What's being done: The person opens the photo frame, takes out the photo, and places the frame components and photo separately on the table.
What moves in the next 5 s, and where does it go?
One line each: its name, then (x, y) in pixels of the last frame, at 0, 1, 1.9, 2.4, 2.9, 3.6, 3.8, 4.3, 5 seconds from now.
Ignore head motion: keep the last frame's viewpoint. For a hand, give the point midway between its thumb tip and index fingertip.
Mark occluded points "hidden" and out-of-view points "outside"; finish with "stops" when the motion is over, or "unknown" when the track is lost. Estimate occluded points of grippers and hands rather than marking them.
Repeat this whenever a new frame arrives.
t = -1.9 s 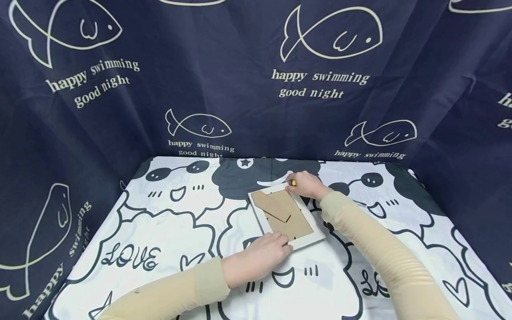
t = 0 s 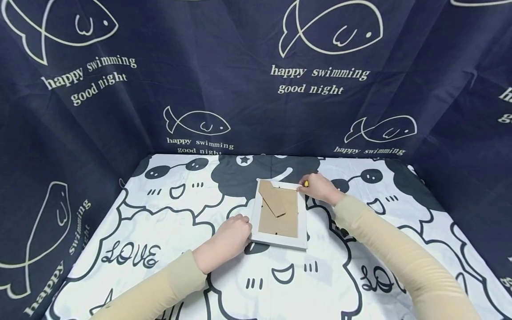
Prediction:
black and yellow screwdriver: (307, 184) (314, 190) (318, 194) (320, 195) (322, 196) (338, 175) (352, 168) (349, 173) (327, 187)
left hand: (252, 237) (243, 223) (240, 213) (240, 209) (240, 208) (246, 212) (251, 213) (253, 210) (255, 210)
right hand: (304, 189) (312, 196) (316, 202) (317, 204) (319, 206) (329, 180) (339, 161) (377, 149) (363, 178)

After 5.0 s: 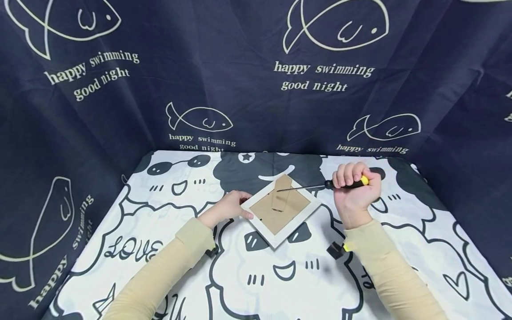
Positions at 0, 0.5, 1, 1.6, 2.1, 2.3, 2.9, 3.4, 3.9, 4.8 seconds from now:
black and yellow screwdriver: (330, 185) (317, 190) (314, 192) (305, 184) (299, 169) (295, 167) (287, 155) (299, 173) (302, 190) (285, 165)
right hand: (367, 176) (349, 182) (343, 189) (332, 177) (320, 151) (315, 147) (301, 132) (322, 156) (327, 185) (300, 144)

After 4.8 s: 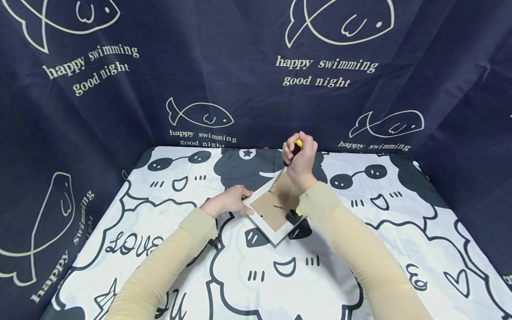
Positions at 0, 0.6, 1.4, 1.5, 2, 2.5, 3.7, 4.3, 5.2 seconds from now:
black and yellow screwdriver: (286, 163) (276, 149) (293, 163) (296, 166) (330, 157) (325, 142) (294, 167) (295, 169) (300, 169)
left hand: (258, 202) (258, 202) (259, 205) (259, 206) (252, 209) (251, 221) (272, 241) stops
right hand: (302, 141) (285, 120) (312, 139) (319, 144) (343, 136) (319, 145) (291, 171) (292, 173) (296, 175)

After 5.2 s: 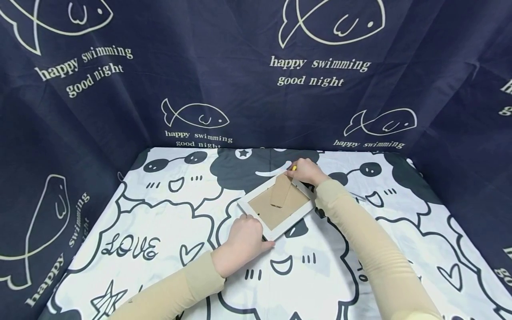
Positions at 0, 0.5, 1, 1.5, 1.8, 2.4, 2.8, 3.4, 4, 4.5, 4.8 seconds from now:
black and yellow screwdriver: (295, 168) (299, 171) (302, 173) (305, 175) (307, 177) (312, 179) (315, 181) (319, 183) (322, 185) (325, 187) (326, 191)
left hand: (268, 241) (264, 241) (261, 241) (259, 240) (258, 238) (259, 230) (257, 231) (255, 227) (251, 217) (249, 210) (246, 209)
right hand: (292, 174) (296, 176) (300, 177) (303, 181) (306, 183) (309, 184) (313, 186) (317, 191) (320, 194) (321, 197) (321, 200)

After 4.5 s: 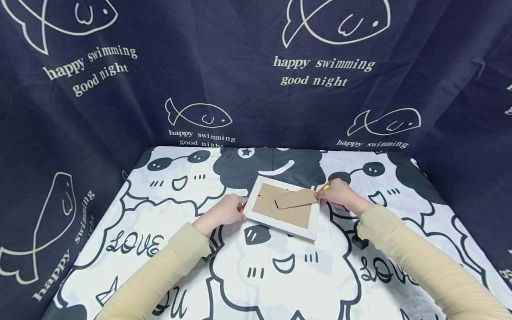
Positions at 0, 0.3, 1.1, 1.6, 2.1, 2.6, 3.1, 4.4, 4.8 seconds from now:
black and yellow screwdriver: (327, 188) (328, 191) (338, 210) (342, 215) (344, 217) (355, 208) (345, 182) (303, 187) (302, 195)
left hand: (252, 209) (249, 208) (247, 204) (246, 200) (247, 198) (250, 202) (253, 204) (256, 200) (256, 199)
right hand: (323, 197) (323, 200) (324, 208) (324, 213) (326, 214) (327, 196) (371, 152) (330, 185) (329, 197)

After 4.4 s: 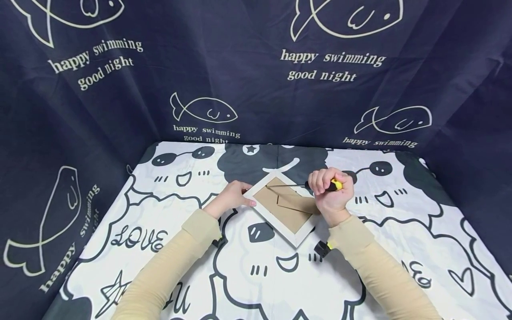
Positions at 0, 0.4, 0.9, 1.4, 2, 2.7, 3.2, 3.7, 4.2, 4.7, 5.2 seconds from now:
black and yellow screwdriver: (309, 185) (308, 193) (310, 204) (308, 205) (299, 183) (292, 167) (302, 186) (300, 201) (296, 183) (283, 163) (278, 155)
right hand: (338, 183) (336, 195) (334, 214) (334, 214) (325, 180) (312, 153) (328, 187) (324, 209) (320, 181) (298, 145) (289, 134)

